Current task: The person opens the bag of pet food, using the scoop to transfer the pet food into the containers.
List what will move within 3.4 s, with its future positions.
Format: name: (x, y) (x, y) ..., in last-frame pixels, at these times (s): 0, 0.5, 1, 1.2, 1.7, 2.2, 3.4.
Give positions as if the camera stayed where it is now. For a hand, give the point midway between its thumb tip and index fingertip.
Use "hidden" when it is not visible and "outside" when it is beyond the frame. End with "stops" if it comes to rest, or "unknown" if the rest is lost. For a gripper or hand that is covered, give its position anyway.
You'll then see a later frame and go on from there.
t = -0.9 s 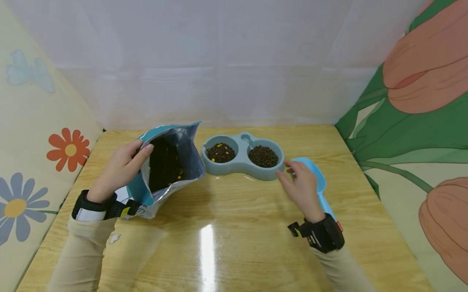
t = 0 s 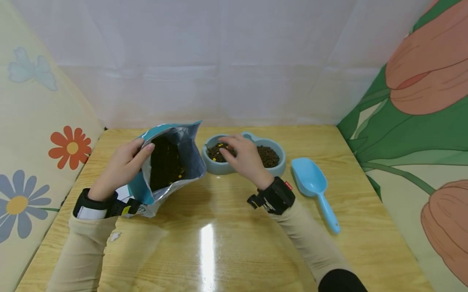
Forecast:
left hand: (159, 152) (160, 151) (163, 155) (163, 159) (163, 183) (162, 202) unknown
right hand: (228, 145) (208, 129) (206, 125) stops

